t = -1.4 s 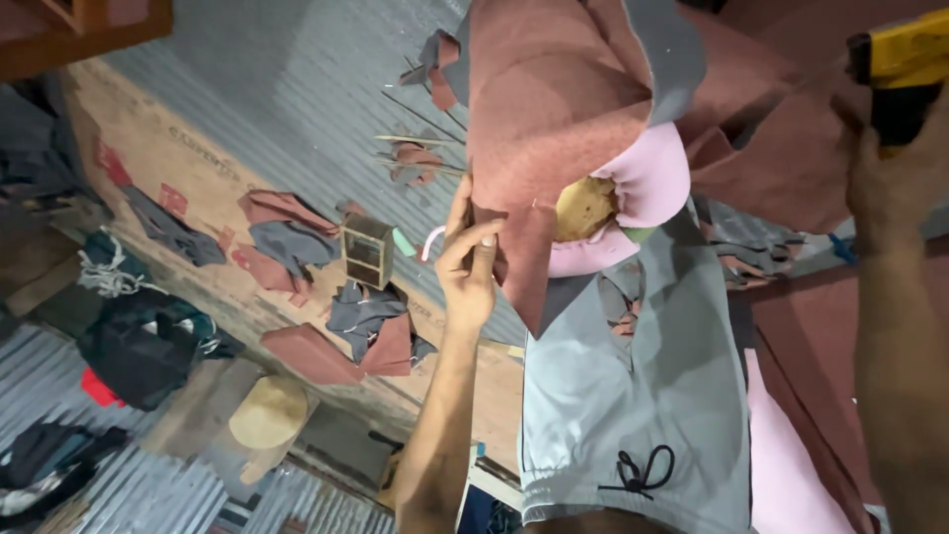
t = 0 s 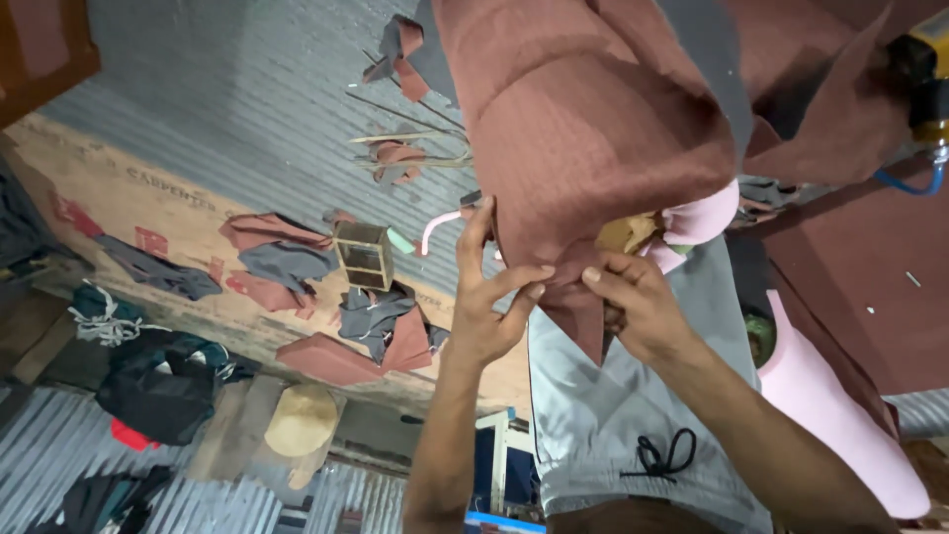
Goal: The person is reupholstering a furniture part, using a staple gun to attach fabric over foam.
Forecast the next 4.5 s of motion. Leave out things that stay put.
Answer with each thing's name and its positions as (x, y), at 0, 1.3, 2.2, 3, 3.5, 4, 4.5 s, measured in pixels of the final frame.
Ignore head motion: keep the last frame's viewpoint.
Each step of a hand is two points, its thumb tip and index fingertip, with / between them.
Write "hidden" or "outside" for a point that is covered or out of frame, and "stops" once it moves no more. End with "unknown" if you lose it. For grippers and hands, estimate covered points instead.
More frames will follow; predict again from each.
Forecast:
yellow pneumatic staple gun: (927, 82) (927, 82) (885, 66) (673, 281) (550, 317) (572, 305) (930, 28)
foam-padded furniture part with reddish fabric cover: (593, 133) (579, 137) (537, 135) (523, 148) (493, 145) (486, 142) (518, 156)
left hand: (538, 285)/(541, 272) (530, 279)/(484, 237) (538, 246)/(445, 223) (554, 219)/(462, 209) (551, 225)/(471, 202) (553, 232)/(466, 213) (530, 252)/(459, 224)
right hand: (589, 271)/(576, 273) (560, 268)/(575, 262) (831, 161)/(867, 137) (762, 282)/(743, 228) (656, 295)/(632, 233) (681, 298)/(656, 224) (890, 71)/outside

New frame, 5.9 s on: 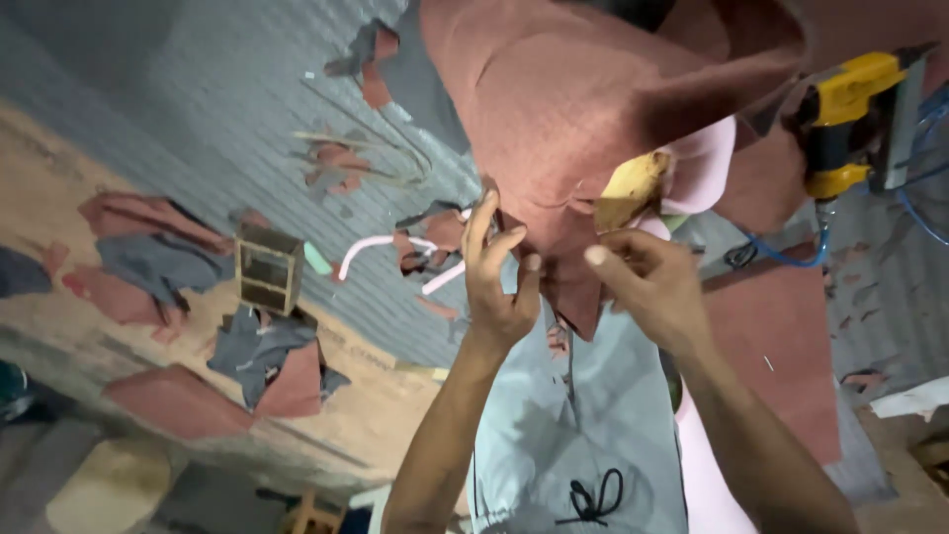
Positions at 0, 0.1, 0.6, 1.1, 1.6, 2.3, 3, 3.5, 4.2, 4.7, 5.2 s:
yellow pneumatic staple gun: (848, 116) (848, 116) (848, 116) (848, 116) (848, 116) (848, 116) (848, 116) (848, 116) (834, 81) (881, 130) (617, 255)
foam-padded furniture part with reddish fabric cover: (571, 119) (572, 117) (569, 123) (579, 117) (575, 106) (561, 110) (538, 113) (548, 109) (535, 90) (533, 100) (533, 109)
left hand: (535, 255)/(518, 233) (537, 257)/(521, 236) (551, 270)/(546, 253) (553, 270)/(549, 252) (558, 261)/(545, 247) (549, 262)/(537, 251) (542, 250)/(508, 222) (573, 238)/(476, 202) (574, 196)/(471, 193) (574, 183)/(470, 175) (574, 202)/(488, 184)
right hand: (606, 252)/(607, 248) (583, 256)/(589, 266) (603, 264)/(599, 262) (590, 270)/(567, 262) (588, 261)/(579, 250) (586, 254)/(585, 237) (582, 244)/(581, 231) (585, 231)/(584, 223) (813, 133)/(836, 113) (831, 168)/(845, 147) (663, 273)/(620, 214)

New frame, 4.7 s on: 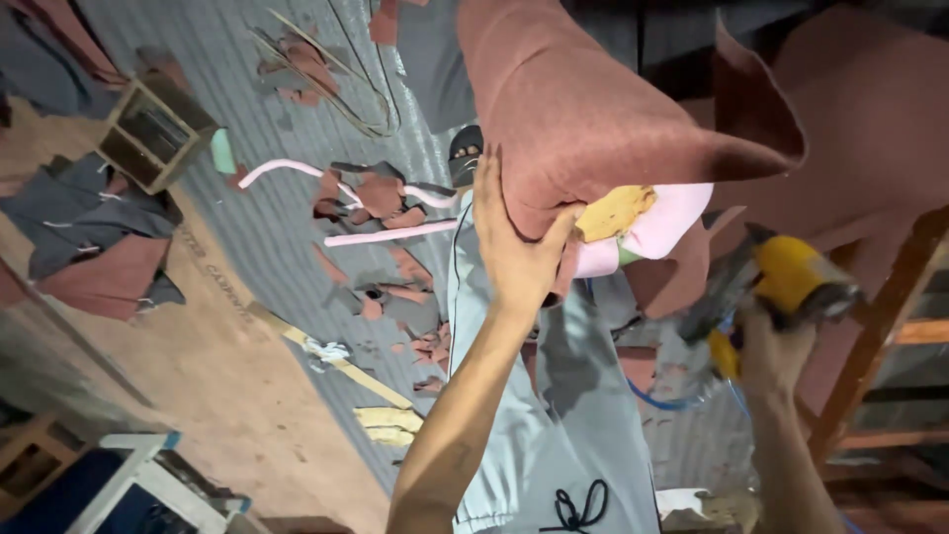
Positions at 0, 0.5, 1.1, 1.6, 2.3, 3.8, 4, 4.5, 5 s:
yellow pneumatic staple gun: (786, 289) (597, 289) (748, 316) (771, 238) (784, 243) (743, 258) stops
foam-padded furniture part with reddish fabric cover: (586, 119) (575, 128) (559, 137) (603, 135) (594, 127) (589, 133) (586, 129) (577, 130) (586, 126)
left hand: (578, 210)/(491, 153) (561, 229)/(499, 171) (562, 228)/(484, 177) (591, 346)/(582, 338) (596, 366)/(594, 360) (545, 248)/(539, 247) (545, 249)/(534, 246) (547, 259)/(504, 182) (574, 247)/(489, 183)
right hand: (741, 302)/(754, 291) (619, 323)/(613, 255) (703, 324)/(731, 311) (728, 272)/(786, 246) (738, 269)/(788, 250) (571, 264)/(599, 229) (566, 259)/(566, 242) (569, 245)/(568, 233) (578, 240)/(576, 228)

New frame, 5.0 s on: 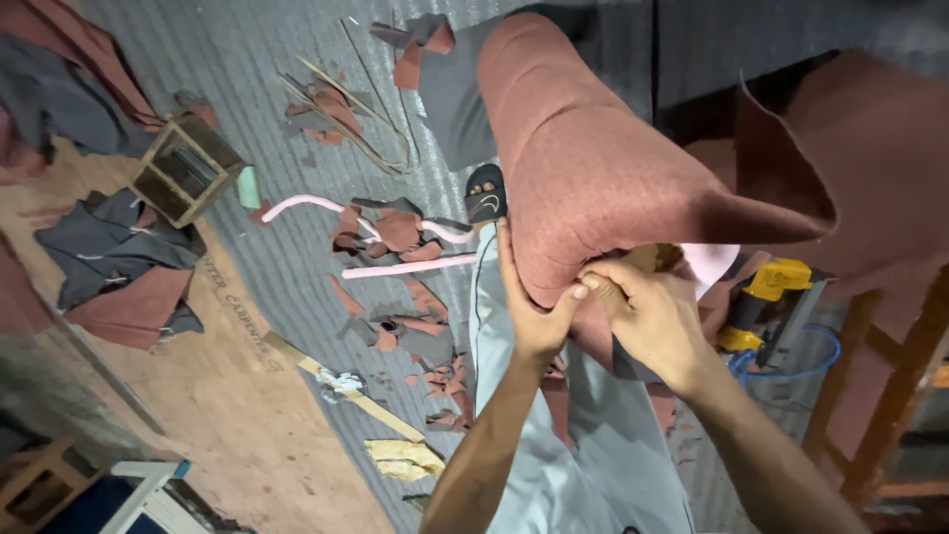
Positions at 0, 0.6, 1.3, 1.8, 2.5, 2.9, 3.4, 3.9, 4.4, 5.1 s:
yellow pneumatic staple gun: (765, 300) (791, 293) (829, 316) (642, 328) (833, 301) (821, 249) (789, 288) stops
foam-padded furniture part with reddish fabric cover: (601, 171) (619, 166) (609, 161) (591, 166) (612, 169) (640, 146) (629, 157) (617, 168) (600, 174) (576, 181)
left hand: (590, 286)/(504, 223) (599, 263)/(511, 227) (609, 261)/(514, 225) (598, 265)/(520, 226) (594, 270)/(520, 233) (571, 282)/(522, 245) (579, 287)/(538, 261) (571, 289)/(567, 273) (560, 289)/(556, 285) (564, 292)/(506, 234)
right hand: (594, 280)/(591, 268) (799, 310)/(832, 296) (790, 339)/(808, 323) (662, 355)/(651, 297) (786, 323)/(826, 306) (781, 285)/(845, 261) (611, 300)/(633, 273) (618, 285)/(621, 283) (590, 289)/(605, 268) (578, 276)/(576, 270)

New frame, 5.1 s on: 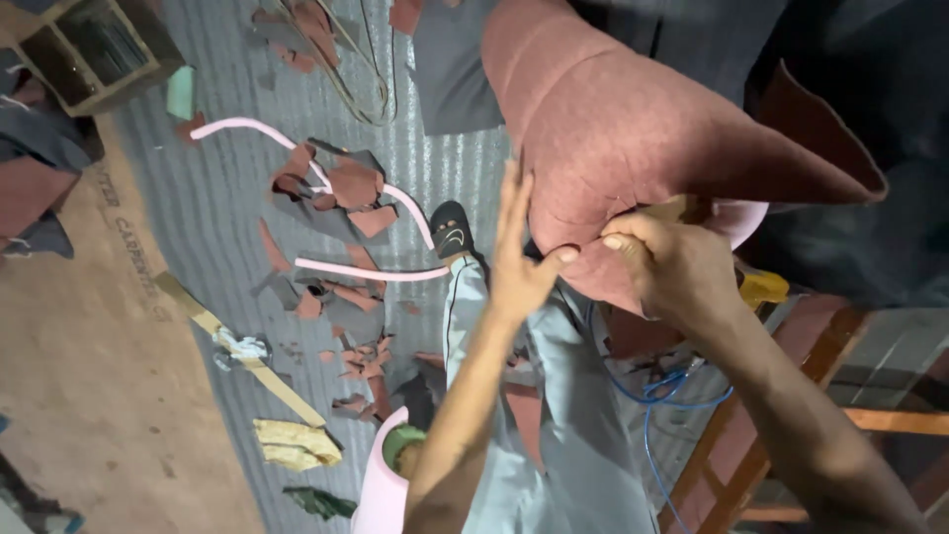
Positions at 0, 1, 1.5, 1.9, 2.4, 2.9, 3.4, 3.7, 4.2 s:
yellow pneumatic staple gun: (761, 289) (761, 289) (761, 289) (743, 288) (753, 326) (645, 290) (641, 287) (808, 326) (777, 290)
foam-padded furniture part with reddish fabric cover: (630, 126) (608, 124) (581, 119) (610, 120) (597, 117) (597, 119) (594, 127) (620, 138) (666, 205)
left hand: (586, 256)/(532, 179) (595, 239)/(498, 196) (590, 226)/(499, 195) (593, 222)/(495, 197) (593, 216)/(493, 192) (599, 224)/(502, 197) (582, 227)/(495, 202) (592, 236)/(502, 198) (674, 212)/(643, 161)
right hand: (613, 236)/(610, 230) (604, 224)/(601, 222) (649, 230)/(640, 227) (696, 317)/(738, 307) (747, 358)/(773, 322) (672, 329)/(656, 254) (668, 330)/(662, 253) (747, 346)/(770, 335) (734, 320)/(787, 300)

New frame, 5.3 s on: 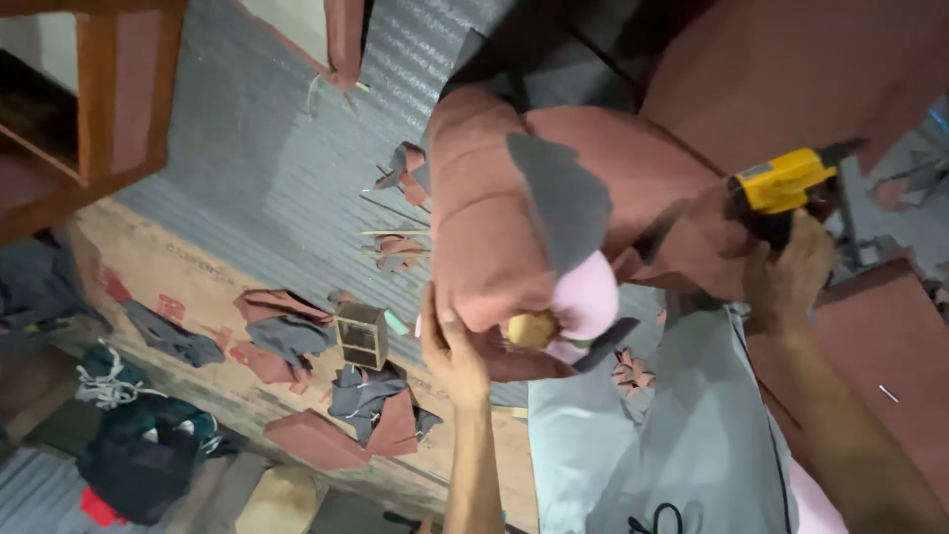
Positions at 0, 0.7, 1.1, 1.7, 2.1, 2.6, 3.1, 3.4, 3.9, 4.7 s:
yellow pneumatic staple gun: (786, 190) (851, 203) (858, 212) (830, 221) (812, 216) (812, 217) (826, 210) (818, 207) (834, 255) (823, 189)
foam-padded furniture part with reddish fabric cover: (549, 223) (566, 251) (584, 255) (591, 252) (582, 244) (575, 237) (595, 229) (615, 224) (569, 225) (581, 203)
left hand: (440, 312)/(424, 290) (460, 350)/(513, 251) (502, 288)/(525, 224) (661, 253)/(675, 208) (674, 223)/(681, 195) (666, 182)/(655, 154) (624, 225)/(623, 201) (567, 275)/(562, 240) (600, 404)/(592, 372) (626, 418)/(634, 405)
right hand: (765, 240)/(802, 207) (799, 230)/(874, 215) (812, 236)/(885, 222) (786, 245)/(851, 232) (774, 244)/(837, 229) (773, 244)/(836, 231) (789, 244)/(841, 233) (783, 239)/(835, 231) (761, 232)/(824, 224) (780, 211)/(849, 185)

